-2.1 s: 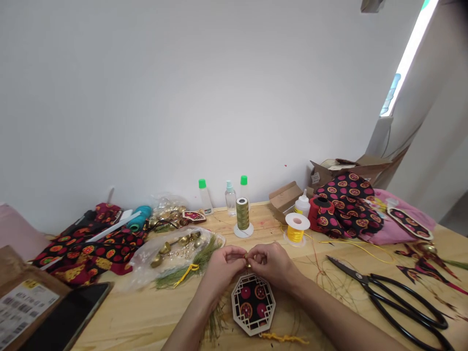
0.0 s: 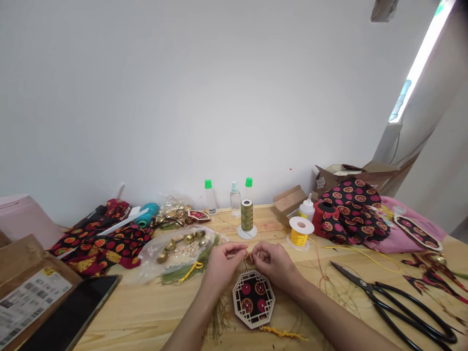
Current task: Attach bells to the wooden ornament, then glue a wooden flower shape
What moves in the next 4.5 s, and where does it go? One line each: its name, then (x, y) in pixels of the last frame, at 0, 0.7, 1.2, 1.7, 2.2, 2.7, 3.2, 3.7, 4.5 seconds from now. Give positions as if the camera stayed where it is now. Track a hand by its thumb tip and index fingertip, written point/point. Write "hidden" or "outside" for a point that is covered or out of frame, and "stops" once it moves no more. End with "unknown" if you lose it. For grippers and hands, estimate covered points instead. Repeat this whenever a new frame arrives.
octagonal wooden ornament with patterned fabric and yellow cord: (254, 298) (253, 298) (253, 298) (253, 296) (254, 291) stops
green thread tassel: (218, 316) (215, 312) (219, 317) (219, 318) (197, 311) (209, 315) (221, 320) (215, 313) (218, 315)
left hand: (247, 252)/(248, 248) (248, 254)/(247, 253) (254, 258)/(252, 250) (246, 259)/(248, 257) (246, 259)/(249, 265) (246, 260)/(249, 265) (247, 260)/(251, 263) (243, 259)/(243, 260) (249, 250)/(247, 247)

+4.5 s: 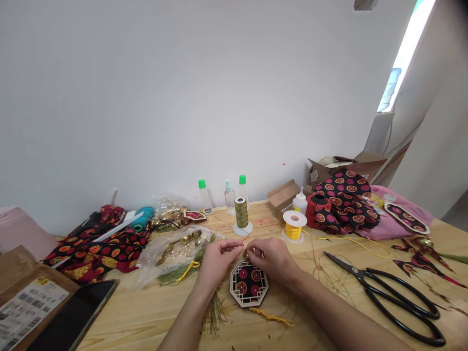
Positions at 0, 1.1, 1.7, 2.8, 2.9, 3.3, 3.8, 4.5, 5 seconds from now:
green thread tassel: (214, 311) (218, 318) (219, 319) (217, 316) (218, 316) (195, 306) (194, 307) (204, 310) (212, 311)
left hand: (244, 247)/(242, 243) (244, 252)/(247, 252) (243, 249)/(248, 248) (244, 251)/(248, 249) (244, 251)/(248, 249) (244, 252)/(249, 251) (245, 249)/(250, 249) (244, 249)/(249, 239) (246, 251)/(249, 238)

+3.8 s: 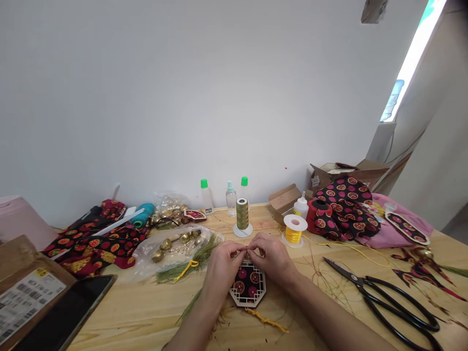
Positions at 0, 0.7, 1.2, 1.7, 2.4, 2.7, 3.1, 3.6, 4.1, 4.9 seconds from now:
green thread tassel: (192, 306) (202, 310) (209, 312) stops
left hand: (245, 250)/(250, 251) (244, 251)/(249, 241) (246, 253)/(249, 240) (248, 256)/(247, 238) (243, 256)/(242, 240) (242, 255)/(246, 239) (241, 255)/(247, 240) (241, 254)/(244, 236) stops
right hand: (251, 250)/(248, 253) (251, 250)/(246, 252) (249, 249)/(247, 252) (250, 252)/(246, 253) (249, 256)/(247, 257) (249, 258)/(246, 260) (248, 258)/(241, 253) (243, 262)/(237, 249) (246, 257)/(242, 255) (251, 250)/(253, 256)

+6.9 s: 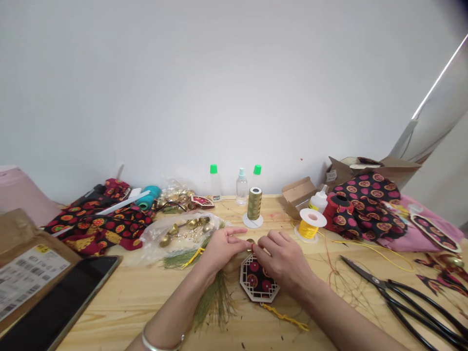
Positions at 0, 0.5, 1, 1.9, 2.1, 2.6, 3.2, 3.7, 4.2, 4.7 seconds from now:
left hand: (255, 244)/(249, 231) (251, 248)/(246, 226) (252, 251)/(246, 228) (252, 248)/(247, 229) (252, 247)/(247, 227) (250, 247)/(248, 226) (251, 246)/(246, 222) (251, 247)/(245, 221) (253, 246)/(247, 224) (253, 242)/(247, 226)

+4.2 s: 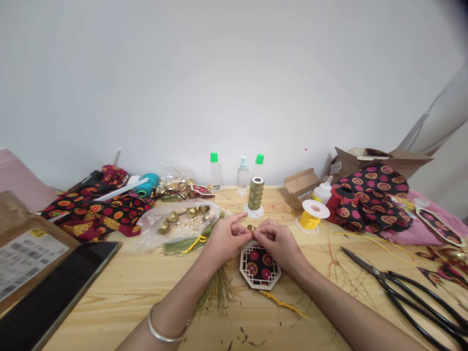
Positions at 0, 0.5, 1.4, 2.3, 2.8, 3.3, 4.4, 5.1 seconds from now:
right hand: (256, 233)/(254, 242) (256, 234)/(250, 237) (253, 237)/(250, 220) (254, 233)/(251, 237) (255, 232)/(253, 234) (255, 234)/(254, 236) (254, 233)/(251, 238) (253, 233)/(250, 237)

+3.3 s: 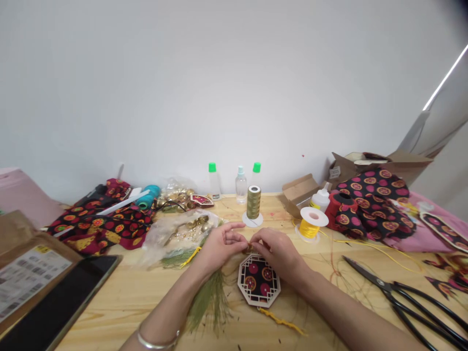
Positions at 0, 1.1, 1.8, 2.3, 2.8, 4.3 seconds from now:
left hand: (250, 244)/(246, 227) (250, 245)/(244, 227) (251, 247)/(245, 229) (249, 247)/(246, 229) (248, 246)/(245, 228) (247, 249)/(247, 249)

